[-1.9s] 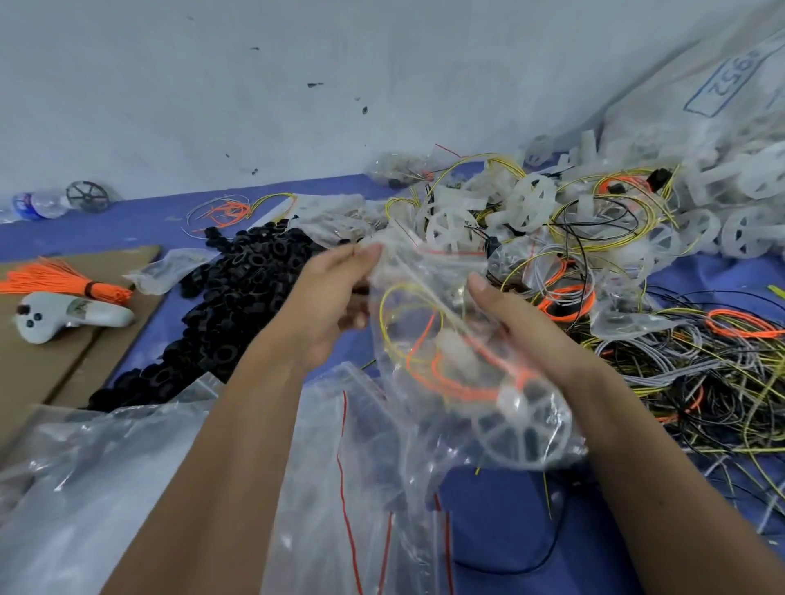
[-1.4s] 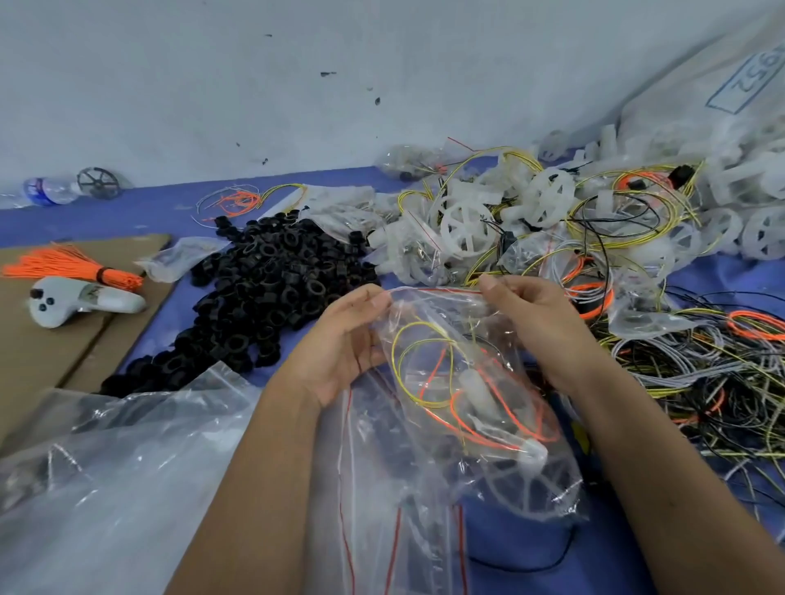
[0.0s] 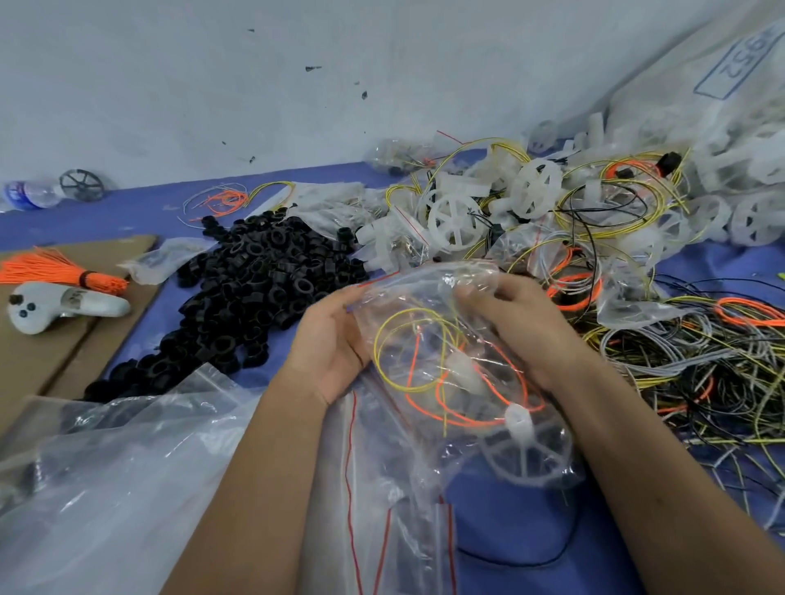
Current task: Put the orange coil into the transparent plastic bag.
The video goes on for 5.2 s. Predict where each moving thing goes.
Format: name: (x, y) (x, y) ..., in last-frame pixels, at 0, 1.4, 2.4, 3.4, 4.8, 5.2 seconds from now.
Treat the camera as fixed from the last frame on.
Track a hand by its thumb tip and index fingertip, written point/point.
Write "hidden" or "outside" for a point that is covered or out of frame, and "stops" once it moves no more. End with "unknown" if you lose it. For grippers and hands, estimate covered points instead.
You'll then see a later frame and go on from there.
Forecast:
clear zip bag with coils and white wheel: (460, 374) (463, 397) stops
left hand: (371, 292)/(400, 292) (453, 293)/(446, 297) (444, 298)/(444, 301) (437, 296)/(431, 299) (433, 299)/(432, 304) (441, 303)/(441, 304)
right hand: (461, 285)/(462, 307) (465, 282)/(457, 286) (458, 290)/(455, 295) (465, 282)/(464, 289) (460, 290)/(456, 293) (451, 298)/(448, 297)

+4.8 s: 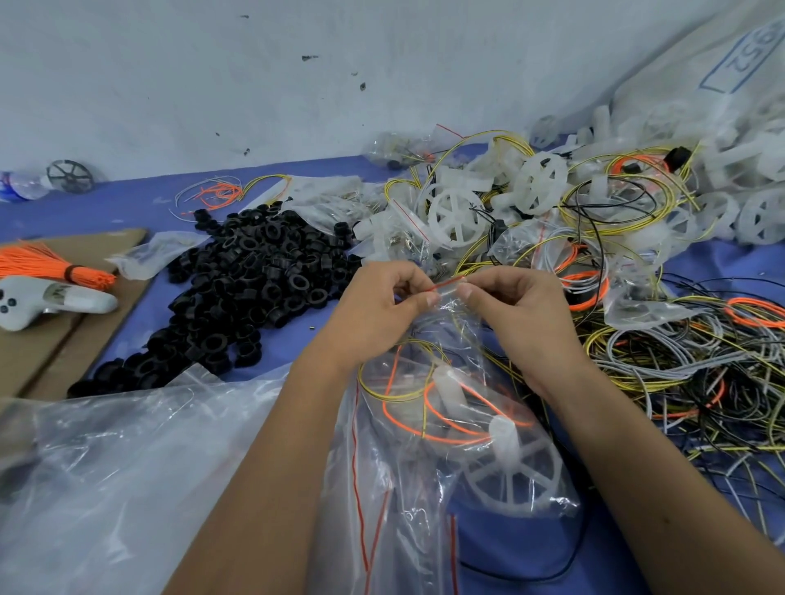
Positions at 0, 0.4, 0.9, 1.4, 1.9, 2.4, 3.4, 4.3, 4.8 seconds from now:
left hand: (433, 297)/(432, 303) (441, 302)/(442, 303) (448, 304)/(436, 300) (438, 315)/(401, 307) (438, 301)/(431, 291) (433, 295)/(431, 300) (445, 296)/(436, 302) (426, 300)/(427, 304) (431, 297)/(430, 300)
right hand: (461, 288)/(457, 291) (452, 296)/(449, 295) (463, 281)/(457, 288) (472, 273)/(470, 280) (457, 294)/(454, 298) (459, 288)/(456, 290) stops

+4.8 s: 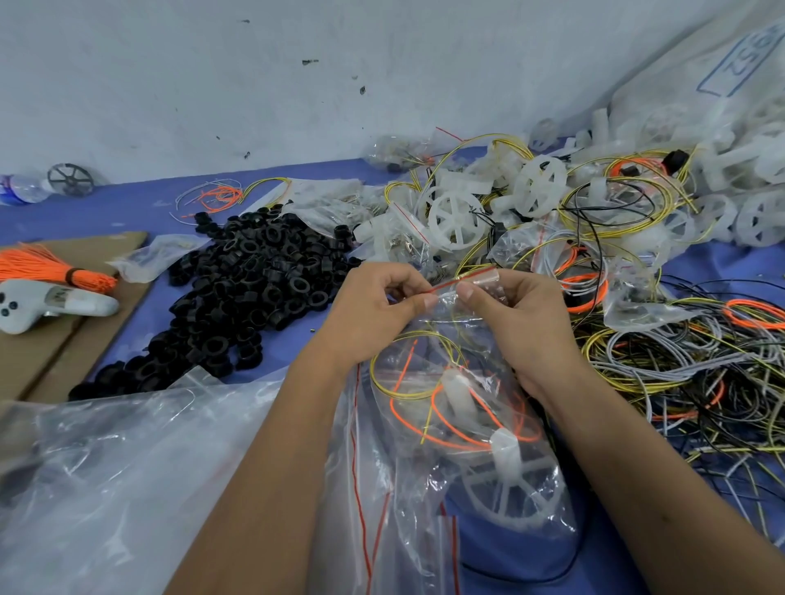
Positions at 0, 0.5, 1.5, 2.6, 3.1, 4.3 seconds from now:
clear zip bag with coils and white wheel: (470, 405) (473, 409) (475, 414) (481, 419) stops
left hand: (431, 299)/(431, 302) (435, 304)/(434, 305) (403, 306)/(401, 303) (428, 297)/(425, 295) (424, 302)/(420, 296) (418, 300)/(413, 297)
right hand: (459, 286)/(455, 292) (451, 297)/(452, 297) (463, 303)/(465, 300) (439, 300)/(442, 299) (432, 303)/(441, 305) (435, 300)/(435, 300)

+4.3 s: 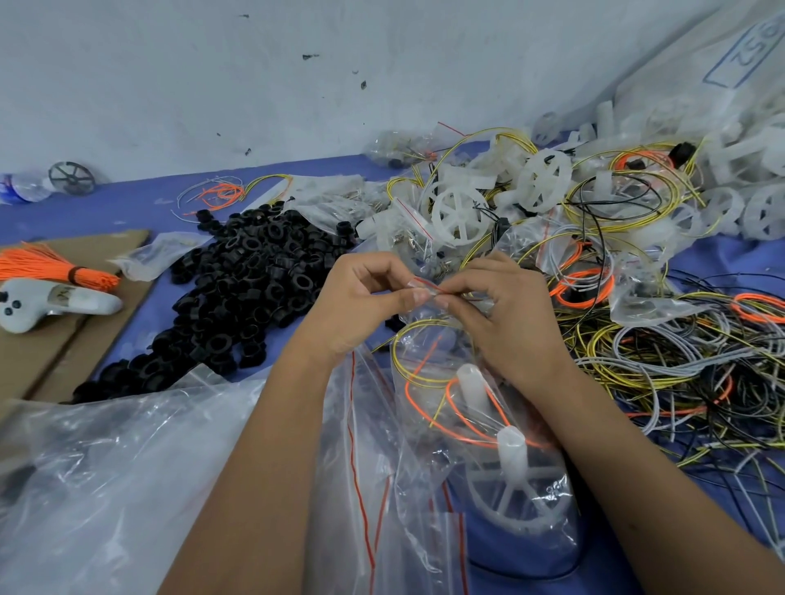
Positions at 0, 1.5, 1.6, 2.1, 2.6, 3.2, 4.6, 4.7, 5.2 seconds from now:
clear zip bag with coils and white wheel: (483, 417) (478, 411) (478, 411) (472, 406) (469, 402) (457, 390) (465, 364) (456, 353) (418, 260)
left hand: (422, 296)/(418, 293) (439, 308)/(430, 303) (435, 307)/(427, 304) (424, 300)/(418, 298) (418, 299)/(413, 296) (404, 286)/(399, 285) (423, 325)/(429, 326) (407, 304)/(417, 314) (338, 223)/(364, 233)
right hand: (440, 295)/(440, 295) (446, 308)/(447, 305) (445, 309)/(448, 304) (451, 302)/(454, 299) (454, 304)/(460, 305) (468, 294)/(478, 299) (514, 246)/(514, 254) (512, 243)/(515, 250) (444, 270)/(423, 268)

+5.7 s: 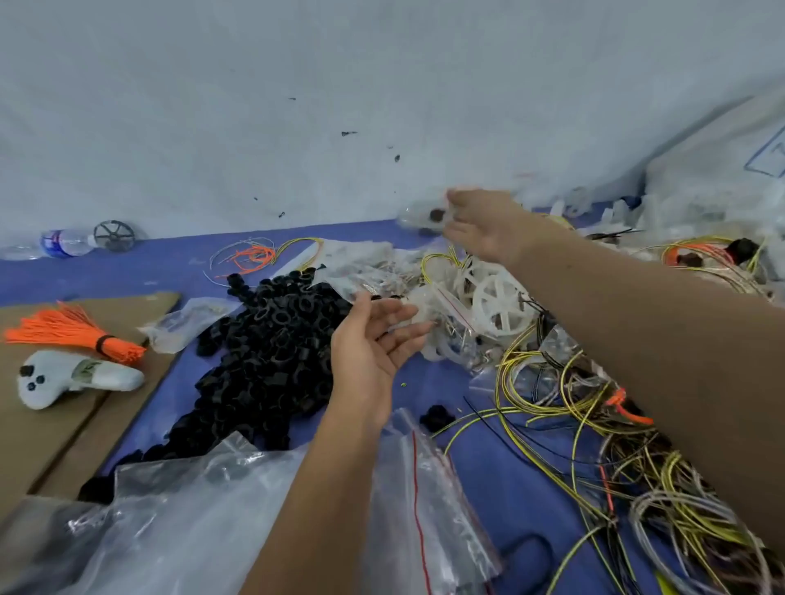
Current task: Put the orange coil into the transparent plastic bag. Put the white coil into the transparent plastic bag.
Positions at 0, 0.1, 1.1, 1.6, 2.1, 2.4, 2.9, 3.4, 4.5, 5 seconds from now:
clear zip bag with coils and white wheel: (472, 209) (470, 228) stops
clear zip bag with red strip: (319, 515) (319, 515) (258, 543) (250, 530) (256, 484) (262, 480) (266, 477) (320, 456) (314, 483) (313, 483)
left hand: (365, 292)/(403, 309) (358, 300)/(394, 316) (367, 352)/(390, 391) (331, 317)/(361, 350) (386, 398)/(370, 374) (358, 408)/(376, 392) (330, 366)/(348, 372) (373, 284)/(397, 309) (410, 412)/(407, 412) (423, 404)/(412, 407)
right hand: (441, 196)/(439, 197) (430, 221)/(434, 220) outside/(369, 471) outside/(315, 514) (387, 502)/(378, 422) outside/(374, 449) (376, 436)/(410, 432) (452, 451)/(448, 433) (476, 449)/(485, 437) (430, 489)/(425, 473)

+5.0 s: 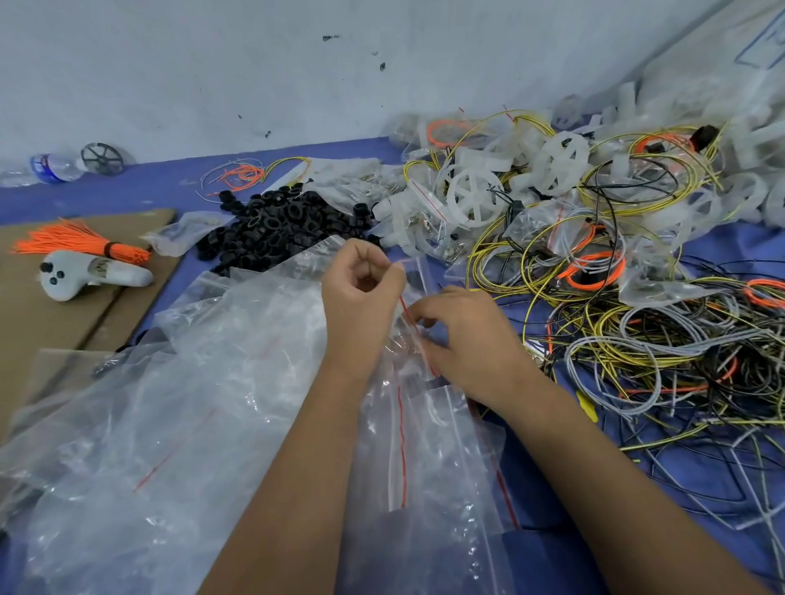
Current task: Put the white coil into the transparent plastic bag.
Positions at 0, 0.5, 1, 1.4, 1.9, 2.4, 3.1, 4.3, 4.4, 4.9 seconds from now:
clear zip bag with red strip: (307, 343) (307, 340) (305, 338) (302, 339) (319, 334) (327, 325) (337, 304) (338, 344) stops
black plastic ring: hidden hidden hidden (443, 277) (437, 310) hidden hidden (351, 352) stops
left hand: (396, 272)/(387, 275) (426, 274)/(397, 289) (395, 283)/(386, 304) (387, 286)/(379, 305) (407, 271)/(403, 295) (436, 255)/(436, 278) (452, 266)/(449, 283) (435, 282)/(421, 311) stops
right hand: (403, 340)/(398, 327) (426, 344)/(400, 299) (431, 274)/(420, 258) (448, 277)/(436, 244) (429, 317)/(416, 309) (431, 317)/(417, 329) (415, 309)/(413, 312) (584, 238)/(593, 219) (591, 242)/(621, 224) (586, 245)/(594, 253)

